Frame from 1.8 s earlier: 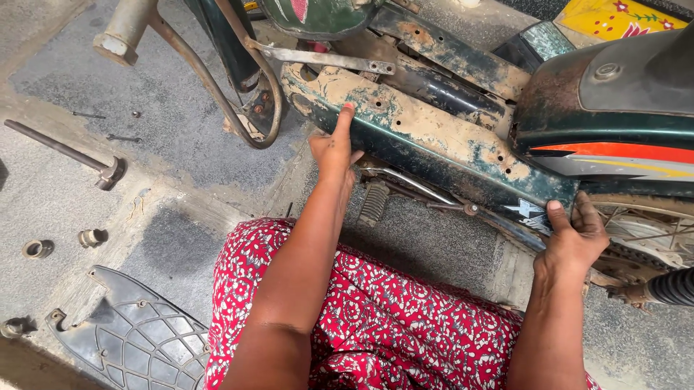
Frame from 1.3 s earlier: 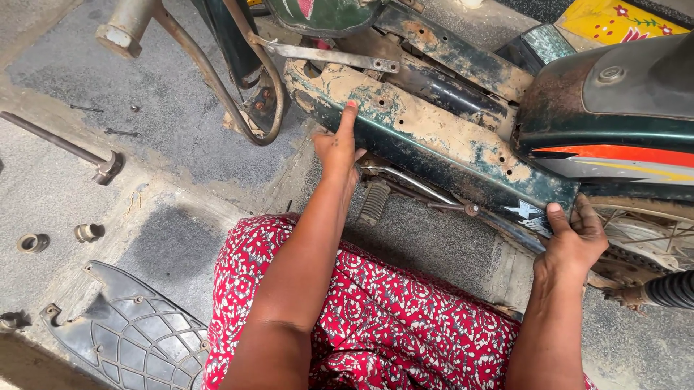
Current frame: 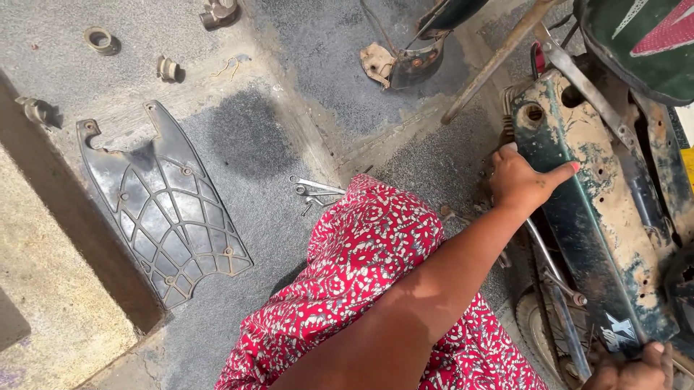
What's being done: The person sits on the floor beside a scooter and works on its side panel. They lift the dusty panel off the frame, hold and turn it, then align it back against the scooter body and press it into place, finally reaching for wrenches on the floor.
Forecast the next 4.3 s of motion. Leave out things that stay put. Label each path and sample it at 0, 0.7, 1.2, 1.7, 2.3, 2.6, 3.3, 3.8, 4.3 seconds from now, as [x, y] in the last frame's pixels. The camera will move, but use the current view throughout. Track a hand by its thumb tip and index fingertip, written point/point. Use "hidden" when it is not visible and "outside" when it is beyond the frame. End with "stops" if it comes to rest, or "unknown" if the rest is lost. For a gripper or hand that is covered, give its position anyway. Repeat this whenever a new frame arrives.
dusty dark green scooter side panel: [588, 217] [585, 217] [588, 228] [580, 224] [575, 217] [580, 221] [576, 224] stops
left hand: [577, 168]/[512, 149] [571, 165]/[502, 149] [577, 166]/[505, 155] [564, 158]/[496, 151] [559, 154]/[490, 134] [561, 158]/[494, 134] [567, 163]/[498, 138] [562, 173]/[503, 145] [556, 171]/[494, 141]
right hand: [658, 345]/[668, 340] [656, 358]/[662, 345] [651, 361]/[652, 347] [673, 350]/[669, 341] [654, 345]/[651, 339] [655, 351]/[654, 344] [660, 354]/[662, 349] [661, 353]/[665, 346] [654, 350]/[661, 343]

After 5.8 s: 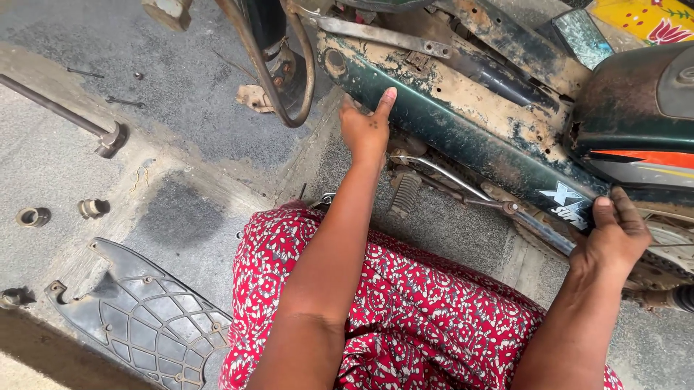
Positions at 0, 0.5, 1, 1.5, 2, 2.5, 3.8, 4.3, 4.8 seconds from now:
dusty dark green scooter side panel: [461, 127] [453, 125] [454, 129] [453, 125] [451, 124] [447, 123] [456, 105] [412, 96] [434, 82]
left hand: [396, 90]/[352, 91] [386, 83]/[355, 78] [386, 87]/[349, 81] [385, 84]/[336, 87] [385, 83]/[335, 86] [379, 80]/[335, 85] [389, 73]/[341, 75] [383, 71]/[336, 76] [381, 66]/[335, 73]
right hand: [601, 199]/[614, 186] [585, 201]/[604, 185] [584, 200]/[600, 184] [584, 200]/[598, 185] [592, 200]/[598, 187] [593, 199]/[599, 186] [601, 186]/[604, 172] unknown

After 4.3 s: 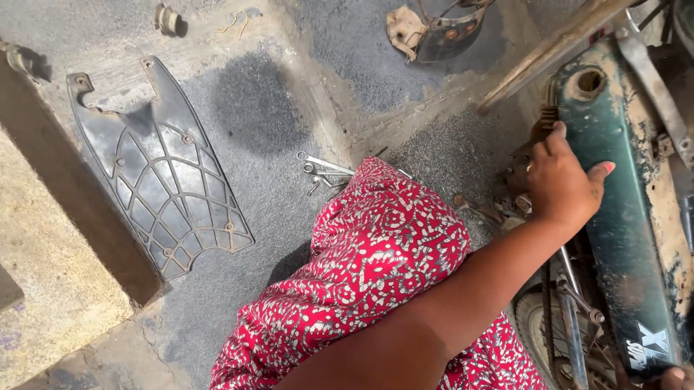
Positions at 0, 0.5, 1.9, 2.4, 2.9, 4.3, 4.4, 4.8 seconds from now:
dusty dark green scooter side panel: [623, 211] [624, 201] [615, 198] [611, 199] [606, 215] [614, 261] [623, 260] [632, 266]
left hand: [612, 164]/[552, 128] [620, 161]/[557, 125] [621, 145]/[552, 101] [612, 141]/[540, 100] [619, 135]/[536, 98] [619, 149]/[544, 114] [622, 152]/[552, 118] [633, 156]/[556, 122]

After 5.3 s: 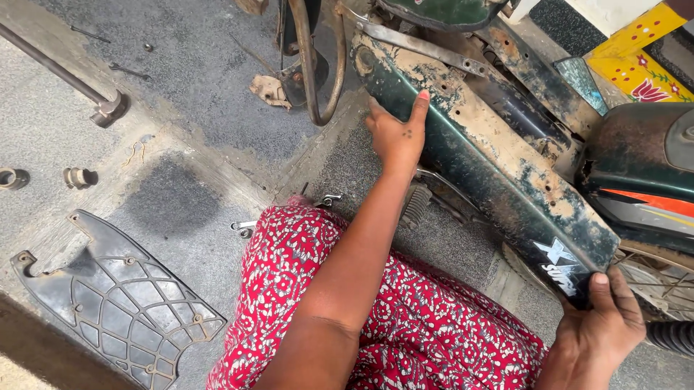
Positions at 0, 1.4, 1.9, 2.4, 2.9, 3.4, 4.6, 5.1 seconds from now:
dusty dark green scooter side panel: [483, 160] [473, 151] [475, 148] [470, 147] stops
right hand: [603, 276]/[612, 267] [591, 260]/[599, 252] [594, 251]/[601, 241] [580, 252]/[587, 245] [581, 244]/[589, 236] [575, 243]/[585, 238] [578, 243]/[583, 240] [574, 243]/[580, 237]

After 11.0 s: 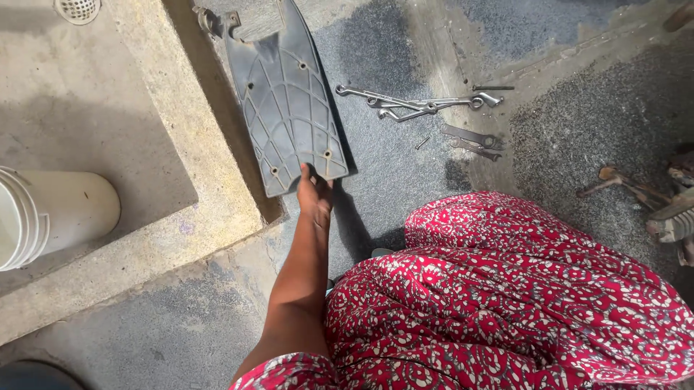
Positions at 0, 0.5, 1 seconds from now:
gray footboard mat with web pattern: [287, 103] [222, 52] [297, 97]
left hand: [303, 164]/[315, 163] [209, 73]/[214, 77] [304, 124]/[311, 127]

